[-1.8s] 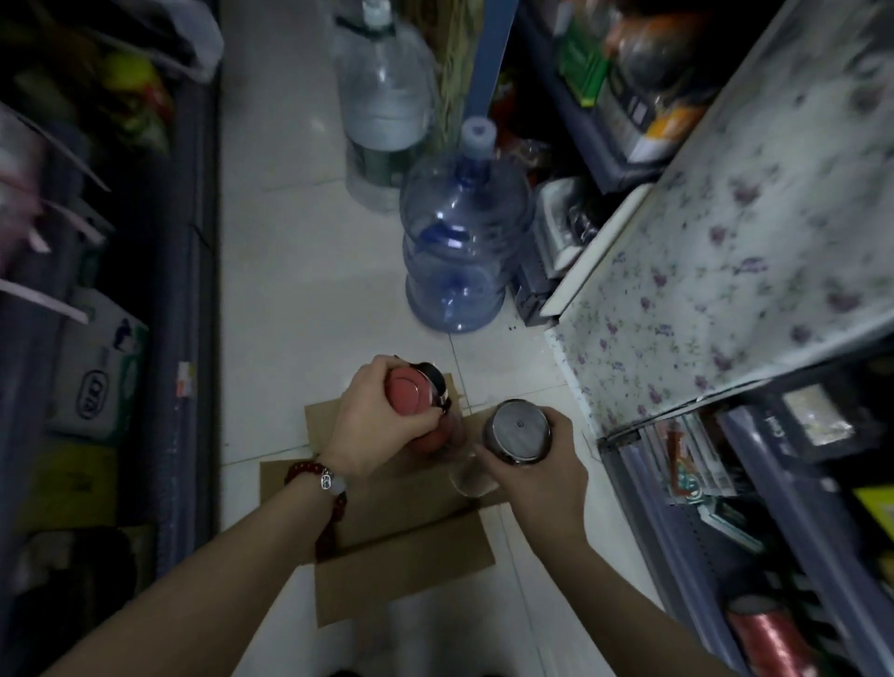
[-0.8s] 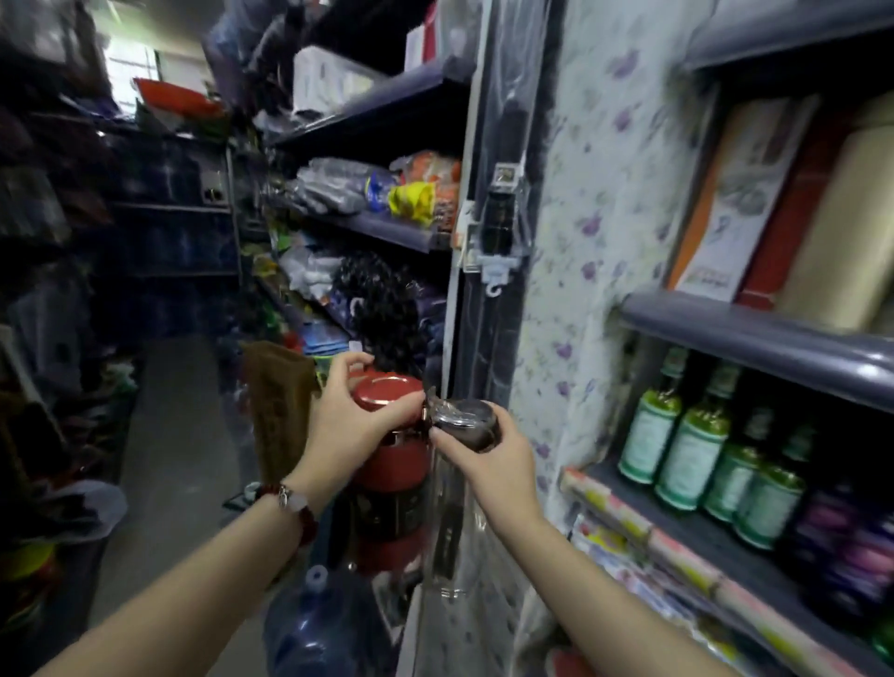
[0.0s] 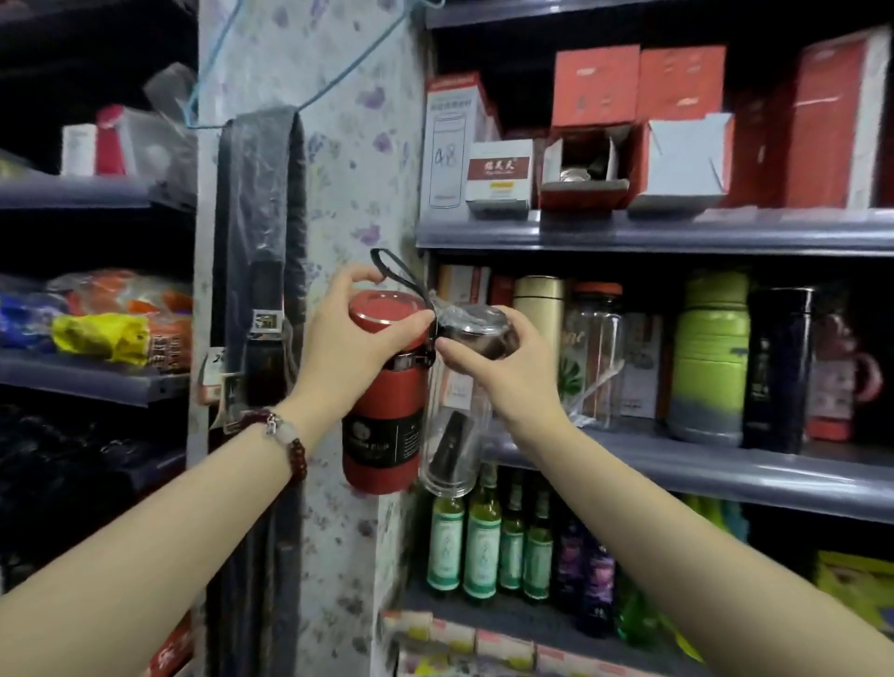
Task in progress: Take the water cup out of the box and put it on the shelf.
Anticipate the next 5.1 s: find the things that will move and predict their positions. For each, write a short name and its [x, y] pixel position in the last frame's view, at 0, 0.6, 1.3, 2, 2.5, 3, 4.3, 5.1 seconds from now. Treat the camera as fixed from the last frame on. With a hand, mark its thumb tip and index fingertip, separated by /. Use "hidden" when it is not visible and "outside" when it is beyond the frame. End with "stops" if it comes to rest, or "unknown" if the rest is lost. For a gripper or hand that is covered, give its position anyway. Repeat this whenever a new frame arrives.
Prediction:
red bottle with black label: [386, 395] [446, 335] [438, 349] [441, 352] [442, 352] [437, 350] [427, 347] [427, 347]
clear bottle with silver lid: [461, 402] [504, 337] [490, 349] stops
left hand: [430, 320]/[391, 279] [487, 292]/[460, 262] [461, 270]/[429, 254] [459, 303]/[435, 308] [458, 329]/[442, 310] [450, 354]/[417, 311] [752, 384]/[687, 351] [732, 412]/[671, 348]
right hand: [431, 343]/[468, 312] [490, 298]/[525, 270] [473, 290]/[520, 266] [474, 317]/[521, 281] [472, 359]/[525, 309] [465, 355]/[519, 307] [775, 373]/[831, 355] [750, 404]/[789, 363]

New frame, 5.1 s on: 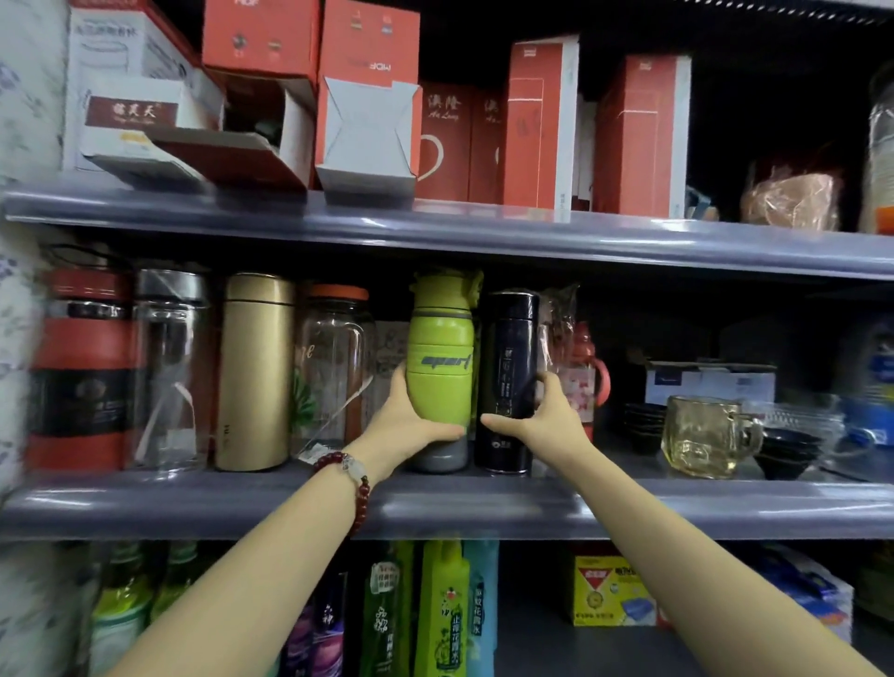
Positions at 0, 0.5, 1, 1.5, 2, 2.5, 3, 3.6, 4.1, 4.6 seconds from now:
lime green sport bottle: [441, 371] [503, 372] stops
dark navy thermos: [508, 380] [568, 381] [576, 381] stops
gold thermos: [256, 371] [256, 371] [256, 371] [256, 371] [256, 371] [259, 368] [273, 369] [301, 374] [312, 373] [321, 375]
clear leaf-print bottle with orange lid: [334, 374] [334, 374] [334, 374] [334, 374] [334, 374] [339, 373] [347, 374] [374, 378] [389, 379] [396, 379]
left hand: [465, 431]/[417, 360] [528, 440]/[480, 364] [531, 442]/[492, 365] [506, 426]/[456, 366] [263, 389]/[210, 345] [285, 414]/[211, 374] [289, 422]/[235, 390] [324, 418]/[268, 386] [335, 422]/[291, 377] [346, 436]/[306, 381]
right hand: [483, 421]/[527, 372] [543, 426]/[570, 379] [563, 435]/[584, 378] [568, 352]/[638, 309] [308, 396]/[389, 362] [307, 410]/[374, 366] [328, 420]/[358, 377] [325, 413]/[397, 376] [343, 434]/[406, 387] [358, 430]/[405, 385]

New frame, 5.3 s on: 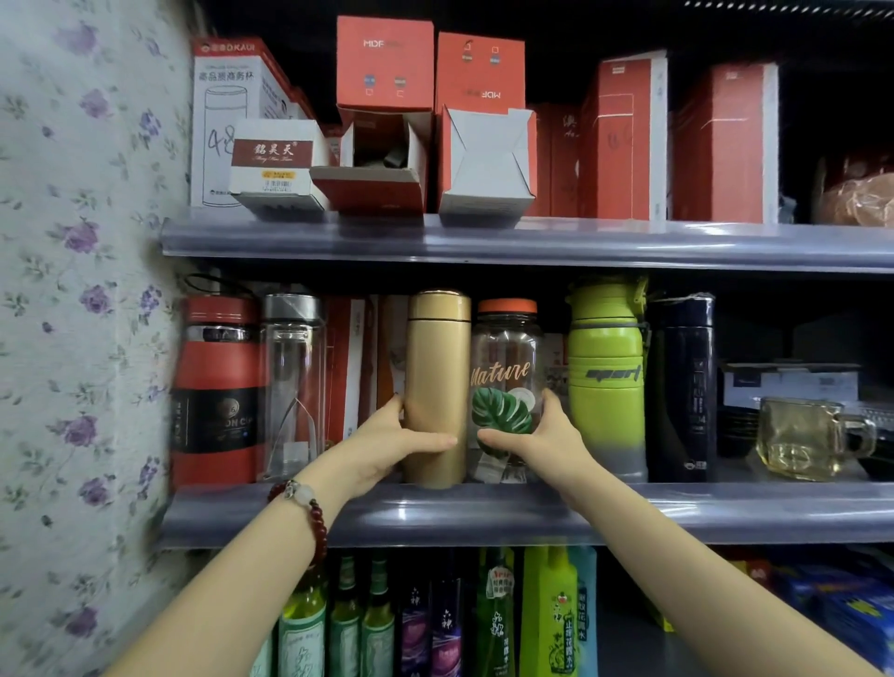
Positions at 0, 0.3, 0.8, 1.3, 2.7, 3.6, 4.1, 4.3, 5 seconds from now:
red bottle with black label: [217, 391] [217, 391] [217, 391] [217, 391] [235, 390] [271, 392] [278, 391] [278, 391] [299, 398]
clear bottle with silver lid: [292, 389] [292, 389] [292, 389] [292, 389] [320, 391] [354, 392] [364, 392] [364, 391] [372, 384]
clear leaf-print bottle with orange lid: [506, 391] [510, 391] [509, 392] [521, 393] stops
left hand: [460, 436]/[430, 396] [453, 435]/[410, 380] [451, 432]/[410, 377] [459, 434]/[427, 383] [267, 445]/[202, 427] [292, 453]/[272, 407] [300, 457]/[284, 404] [303, 455]/[287, 407] [245, 504]/[231, 483]
right hand: [481, 431]/[524, 387] [480, 439]/[515, 395] [487, 439]/[531, 401] [502, 435]/[533, 411] [275, 426]/[337, 390] [322, 425]/[374, 397] [328, 424]/[381, 398] [326, 426]/[389, 391] [334, 490]/[345, 463]

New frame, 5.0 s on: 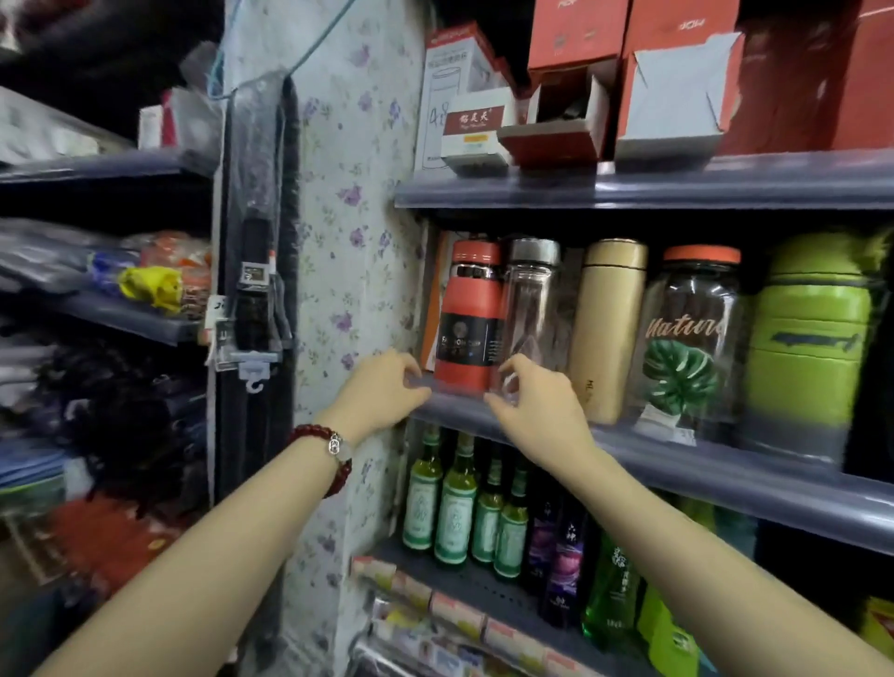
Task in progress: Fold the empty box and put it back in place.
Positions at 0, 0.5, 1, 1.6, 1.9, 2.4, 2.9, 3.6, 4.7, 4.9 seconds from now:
left hand: [428, 385]/[421, 372] [162, 589]/[154, 569] outside outside outside outside outside outside outside outside
right hand: [487, 389]/[499, 373] [264, 554]/[279, 533] outside outside outside outside outside outside outside outside

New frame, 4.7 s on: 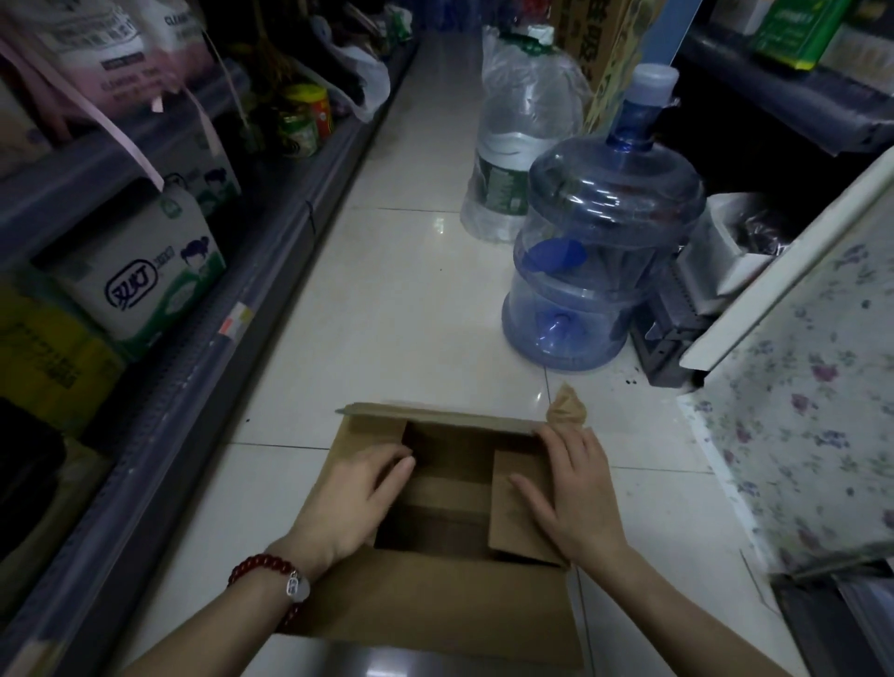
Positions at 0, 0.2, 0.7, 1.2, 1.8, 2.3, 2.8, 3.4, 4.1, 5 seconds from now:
brown cardboard box: [447, 510] [438, 522] [432, 530] [433, 501] [440, 486] [435, 489] [411, 423] hidden outside outside
left hand: [413, 455]/[417, 449] [403, 428]/[405, 404] [403, 443]/[415, 447] [401, 427]/[407, 450] [386, 465]/[388, 431] [390, 498]/[375, 426] [317, 417]/[300, 313] unknown
right hand: [513, 466]/[535, 428] [527, 485]/[532, 451] [486, 668]/[485, 555] [525, 451]/[529, 409] [493, 463]/[521, 418] [480, 504]/[512, 423] [491, 429]/[538, 307] unknown

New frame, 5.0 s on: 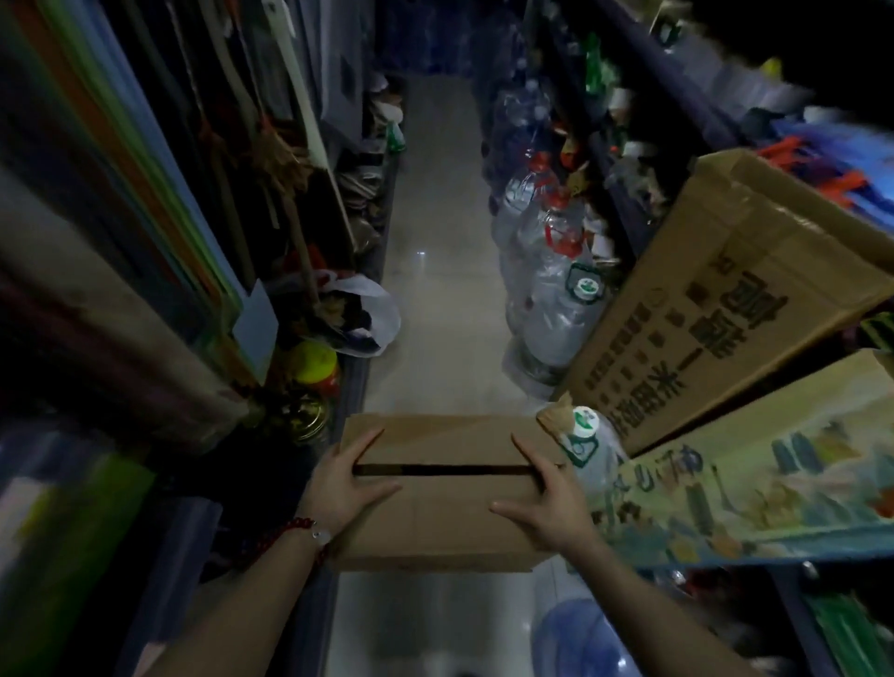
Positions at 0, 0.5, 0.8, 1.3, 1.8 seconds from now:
brown cardboard box: [444, 486] [425, 492] [429, 511] stops
left hand: [401, 483]/[382, 424] [403, 499]/[388, 458] [410, 519]/[396, 479] [406, 519]/[391, 484] [408, 512]/[391, 489]
right hand: [487, 506]/[513, 437] [451, 506]/[468, 464] [453, 523]/[470, 484] [453, 523]/[471, 488] [460, 519]/[482, 486]

